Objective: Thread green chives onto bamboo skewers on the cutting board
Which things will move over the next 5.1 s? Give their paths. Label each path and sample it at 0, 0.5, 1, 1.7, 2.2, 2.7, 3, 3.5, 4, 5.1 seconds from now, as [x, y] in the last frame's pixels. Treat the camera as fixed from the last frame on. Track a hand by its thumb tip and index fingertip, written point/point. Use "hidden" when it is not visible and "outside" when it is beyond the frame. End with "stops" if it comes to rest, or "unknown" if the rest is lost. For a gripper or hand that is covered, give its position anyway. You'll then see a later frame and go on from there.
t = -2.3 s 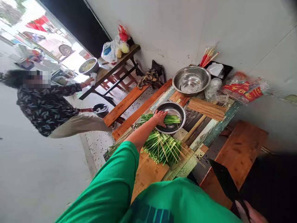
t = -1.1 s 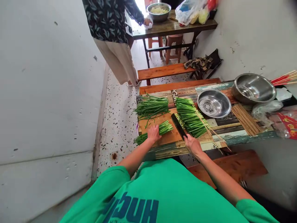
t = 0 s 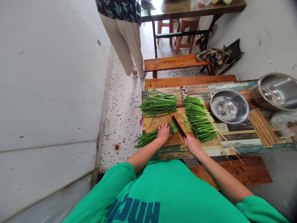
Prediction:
black cleaver: [179, 128] [176, 126] [188, 124] [173, 132] [173, 133] [173, 133] [172, 133] [174, 130] [204, 149] [235, 133]
bunch of chives with pale stems: [161, 133] [162, 132] [165, 132] [165, 131] [166, 130] [166, 131] [178, 126] stops
bunch of dark green chive tops: hidden hidden hidden hidden hidden hidden [150, 140] [150, 139] [152, 112] [165, 102]
left hand: [172, 134]/[171, 124] [170, 133]/[170, 124] [174, 132]/[173, 123] [166, 135]/[163, 126] [166, 135]/[165, 127] [166, 134]/[165, 127] [165, 134]/[165, 128] [162, 131]/[163, 132] [163, 110]/[164, 110] [174, 111]/[172, 101]
right hand: [184, 137]/[187, 140] [178, 139]/[181, 136] [190, 138]/[192, 138] [179, 144]/[181, 145] [178, 144]/[180, 147] [177, 144]/[179, 146] [174, 143]/[177, 145] [178, 142]/[179, 144] [208, 166]/[205, 166] [232, 143]/[240, 141]

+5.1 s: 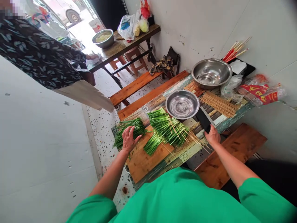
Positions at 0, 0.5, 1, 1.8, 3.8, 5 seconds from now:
skewer of chives: hidden [165, 122] [154, 132] [99, 180] [110, 155] [104, 174]
left hand: [140, 135]/[134, 128] [129, 165]/[129, 169] [124, 191]/[124, 194] [83, 188]/[94, 179] [117, 165]/[119, 163] [129, 184]/[136, 173]
right hand: [205, 131]/[211, 125] [176, 122]/[179, 119] unknown

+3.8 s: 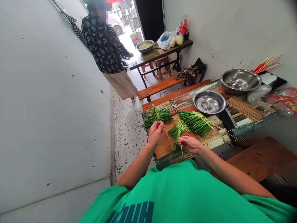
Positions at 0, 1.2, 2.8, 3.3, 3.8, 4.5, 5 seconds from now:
skewer of chives: [159, 116] [161, 121] [252, 72] [240, 79] [237, 79] [236, 83] [236, 83]
left hand: [164, 123]/[163, 125] [175, 135]/[175, 134] [197, 131]/[190, 133] unknown
right hand: [177, 137]/[178, 138] [175, 139]/[171, 135] [256, 80]/[255, 81] [242, 84]/[243, 83] [241, 80]/[239, 83] [197, 117]/[198, 119] [194, 114]/[193, 116]

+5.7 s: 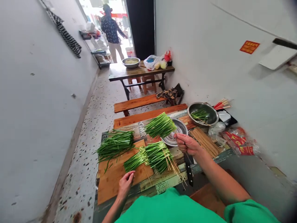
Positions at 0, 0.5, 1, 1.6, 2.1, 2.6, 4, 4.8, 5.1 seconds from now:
skewer of chives: [161, 126] [210, 105] [200, 113] [197, 115] [197, 115] [197, 115] hidden hidden hidden
skewer of chives: hidden hidden hidden [158, 152] [156, 152] [150, 152] [199, 112] stops
skewer of chives: hidden hidden hidden hidden hidden hidden [159, 158] [160, 155] [155, 153]
left hand: [134, 173]/[135, 172] [143, 175]/[141, 177] [141, 182]/[139, 184] [129, 184]/[130, 182] [122, 189]/[124, 187] [126, 186]/[128, 184] [140, 181]/[140, 182] [124, 188]/[126, 186] [125, 186]/[128, 185]
right hand: [176, 135]/[174, 138] [209, 111]/[209, 113] [200, 117]/[201, 116] [167, 159]/[170, 158] [160, 155]/[163, 153] [156, 154]/[155, 156] [199, 119]/[200, 119] [167, 159]/[168, 156] [163, 158]/[165, 162]

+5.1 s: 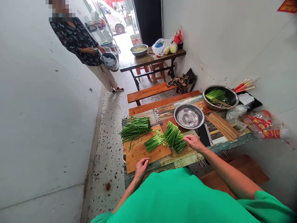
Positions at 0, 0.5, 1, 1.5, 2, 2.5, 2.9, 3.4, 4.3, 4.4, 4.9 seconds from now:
skewer of chives: [173, 134] [173, 124] [177, 133] [182, 131] [227, 90] [220, 93] [219, 94] [219, 94] [219, 94] [219, 94] hidden
skewer of chives: hidden hidden hidden hidden [178, 142] [178, 142] [178, 142] [179, 142] [189, 129] [198, 117] [224, 83]
left hand: [149, 160]/[150, 160] [161, 121]/[162, 118] [171, 125]/[170, 124] [175, 123]/[174, 120] [166, 141]/[163, 141] [163, 153]/[161, 153] [159, 155]/[159, 153] [151, 157]/[152, 155] [157, 154]/[157, 153] [159, 153]/[158, 153] [163, 155]/[162, 155]
right hand: [182, 138]/[183, 142] [188, 137]/[187, 140] [191, 137]/[187, 140] [194, 138]/[190, 142] [233, 95]/[228, 99] [217, 99]/[219, 97] [194, 141]/[198, 143] [189, 148]/[190, 146] [205, 132]/[202, 137] [215, 123]/[212, 129] [223, 88]/[224, 89]

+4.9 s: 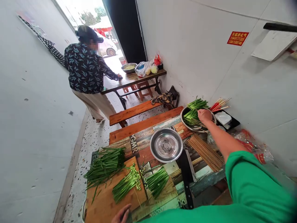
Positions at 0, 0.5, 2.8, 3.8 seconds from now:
skewer of chives: [197, 107] [194, 113] hidden hidden
skewer of chives: [157, 181] [157, 181] [192, 112] [180, 120]
left hand: [130, 210]/[131, 207] [131, 208]/[132, 206] [130, 209]/[133, 205] [123, 196]/[120, 181]
right hand: [196, 111]/[198, 111] [190, 119]/[193, 117] [193, 117]/[195, 115] [132, 203]/[135, 200]

